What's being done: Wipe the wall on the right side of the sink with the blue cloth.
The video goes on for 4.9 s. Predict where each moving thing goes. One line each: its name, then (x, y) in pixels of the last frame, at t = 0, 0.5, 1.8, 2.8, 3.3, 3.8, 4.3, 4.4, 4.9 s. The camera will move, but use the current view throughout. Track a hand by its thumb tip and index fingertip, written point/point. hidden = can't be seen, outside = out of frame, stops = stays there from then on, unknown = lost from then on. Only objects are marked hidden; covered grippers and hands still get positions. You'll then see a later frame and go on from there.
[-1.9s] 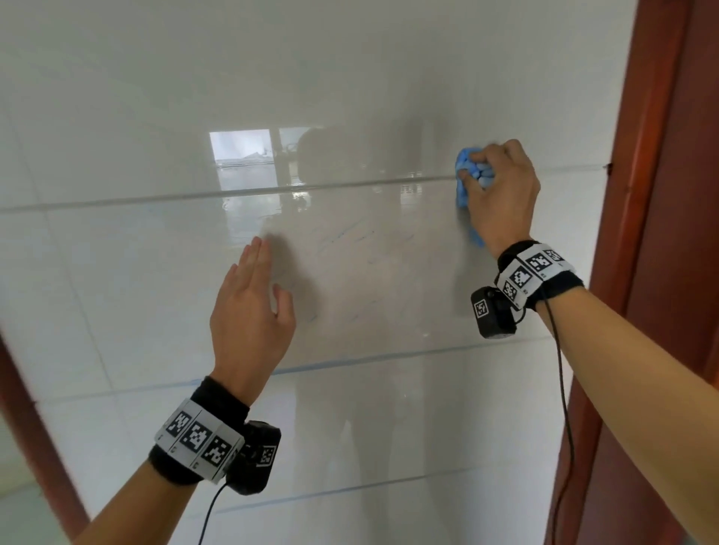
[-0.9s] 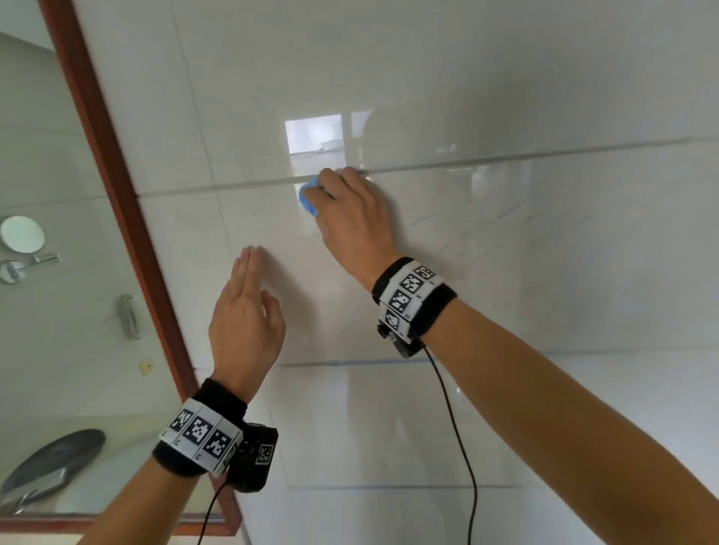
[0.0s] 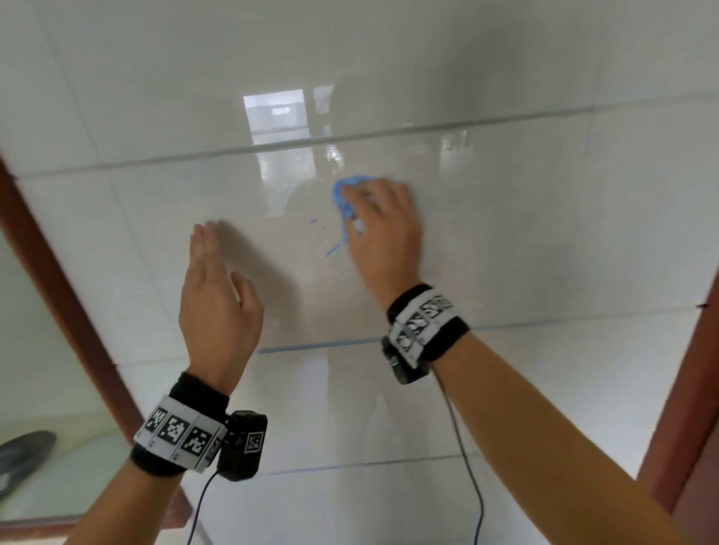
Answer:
blue cloth: (348, 198) (388, 168) (261, 279) (334, 157) (303, 205) (273, 309) (289, 337) (289, 346) (256, 360)
left hand: (230, 278)/(205, 229) (197, 294)/(185, 246) (181, 318)/(187, 259) (224, 313)/(223, 252) (215, 319)/(217, 259) (203, 330)/(218, 264) (201, 328)/(220, 266) (189, 333)/(217, 272) (193, 338)/(217, 280)
right hand: (356, 215)/(348, 195) (388, 169)/(391, 153) (278, 286)/(265, 283) (343, 163)/(334, 153) (317, 216)/(300, 206) (281, 317)/(266, 314) (296, 341)/(284, 340) (293, 354)/(283, 353) (273, 363)/(258, 361)

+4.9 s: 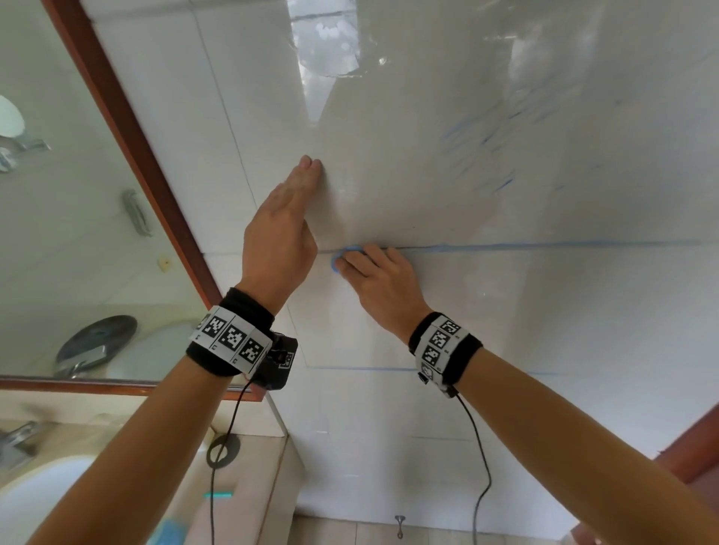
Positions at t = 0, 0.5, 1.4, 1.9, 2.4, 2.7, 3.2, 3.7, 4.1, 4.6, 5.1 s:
blue cloth: (344, 260) (482, 260) (699, 258) (666, 267) (622, 266) (437, 256) (634, 251) (475, 292) (490, 301) (447, 295) (541, 231)
left hand: (287, 228)/(313, 165) (377, 259)/(405, 195) (530, 280)/(572, 217) (471, 285)/(506, 226) (373, 268)/(377, 213) (324, 266)/(295, 217) (352, 266)/(324, 217) (422, 284)/(411, 262) (475, 328)/(461, 321) (454, 265)/(456, 279) (422, 269)/(430, 256)
right hand: (361, 264)/(345, 261) (496, 268)/(484, 256) (711, 260)/(701, 248) (673, 259)/(673, 249) (641, 249)/(657, 243) (450, 262)/(443, 247) (640, 242)/(645, 235) (480, 245)/(482, 236) (529, 254)/(523, 241) (464, 289)/(466, 260) (573, 225)/(595, 208)

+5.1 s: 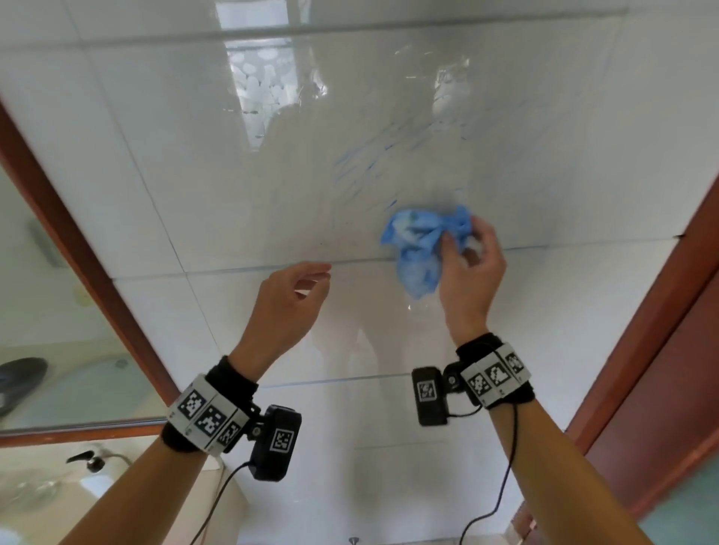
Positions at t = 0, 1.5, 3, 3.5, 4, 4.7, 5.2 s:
blue cloth: (422, 242) (317, 49) (250, 225) (255, 215) (340, 5) (348, 105) (393, 19)
left hand: (324, 280)/(331, 267) (212, 238)/(192, 183) (176, 253)/(164, 198) (187, 259)/(177, 196) (201, 271)/(190, 208) (234, 261)/(216, 200) (238, 257)/(225, 196)
right hand: (445, 236)/(460, 221) (341, 73)/(307, 41) (237, 227)/(231, 234) (258, 210)/(248, 188) (332, 12)/outside (346, 106)/(343, 73) (414, 18)/outside

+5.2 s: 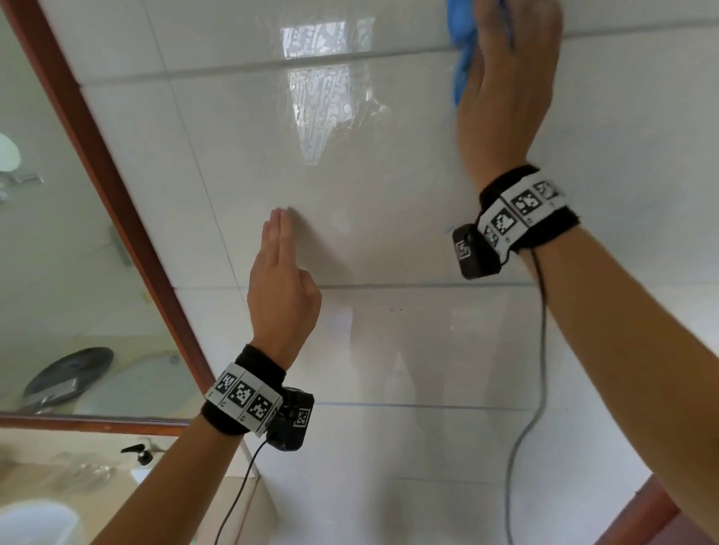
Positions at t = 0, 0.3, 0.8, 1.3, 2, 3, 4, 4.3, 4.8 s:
blue cloth: (467, 39) (369, 223) (396, 206) (492, 130) (573, 100) (687, 146) (626, 317) (657, 310) (622, 305)
left hand: (289, 277)/(282, 216) (301, 276)/(296, 217) (300, 276)/(297, 217) (293, 278)/(296, 222) (350, 262)/(349, 195) (429, 266)/(441, 199) (624, 314)/(607, 282) (670, 370)/(667, 317) (609, 282)/(608, 268)
right hand: (491, 37)/outside (390, 217)/(363, 197) (408, 208)/(402, 192) (515, 132)/(524, 113) (589, 100)/(583, 73) (713, 135)/outside (626, 291)/(628, 287) (624, 307)/(625, 290) (634, 303)/(610, 284)

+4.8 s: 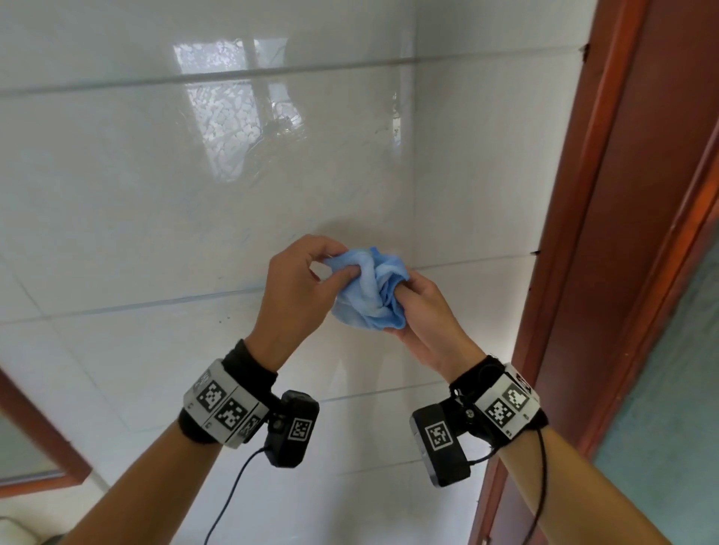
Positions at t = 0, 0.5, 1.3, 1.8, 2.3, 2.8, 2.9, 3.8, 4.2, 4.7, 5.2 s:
blue cloth: (368, 288) (385, 223) (430, 52) (327, 156) (193, 234) (130, 135) (72, 207) (143, 336) (78, 274) (215, 253) (202, 342)
left hand: (351, 270)/(344, 258) (323, 245)/(297, 217) (245, 226)/(228, 194) (172, 239)/(156, 201) (54, 276)/(15, 234) (44, 285)/(22, 231) (36, 289)/(23, 233) (7, 317)/(1, 256) outside (62, 352)/(54, 293) (107, 353)/(97, 297)
right hand: (385, 285)/(367, 272) (380, 212)/(388, 205) (430, 77)/(440, 33) (347, 163)/(329, 132) (220, 229)/(203, 217) (165, 156)/(138, 113) (104, 213)/(78, 192) (160, 333)/(140, 328) (103, 274)/(81, 259) (219, 252)/(204, 238) (215, 334)/(198, 327)

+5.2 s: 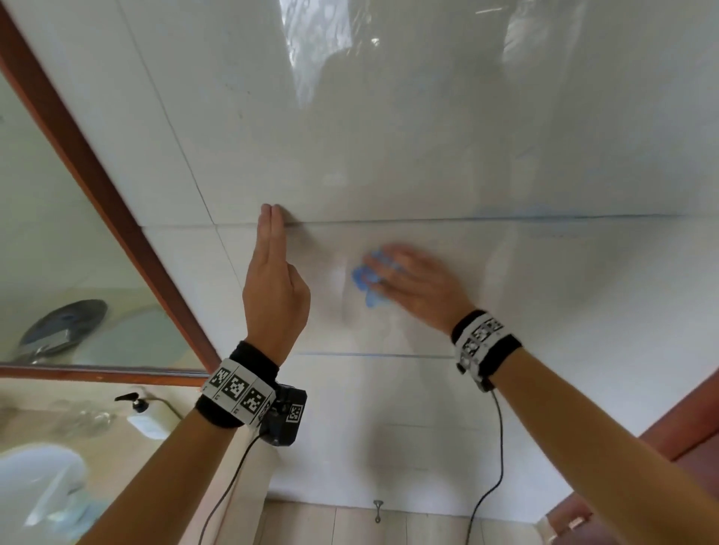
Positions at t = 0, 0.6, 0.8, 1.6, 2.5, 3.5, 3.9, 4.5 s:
blue cloth: (373, 276) (530, 235) (676, 226) (671, 240) outside (527, 135) (576, 39) outside
left hand: (279, 274)/(274, 209) (370, 263)/(373, 197) (401, 265)/(406, 199) (440, 248)/(445, 186) (413, 244)/(414, 180) (310, 215)/(288, 145) (301, 196)/(274, 124) (290, 185)/(262, 108)
right hand: (386, 269)/(370, 258) (537, 244)/(529, 218) (673, 216)/(685, 202) (671, 234)/(677, 225) outside (509, 145)/(532, 122) (566, 55)/(588, 36) outside

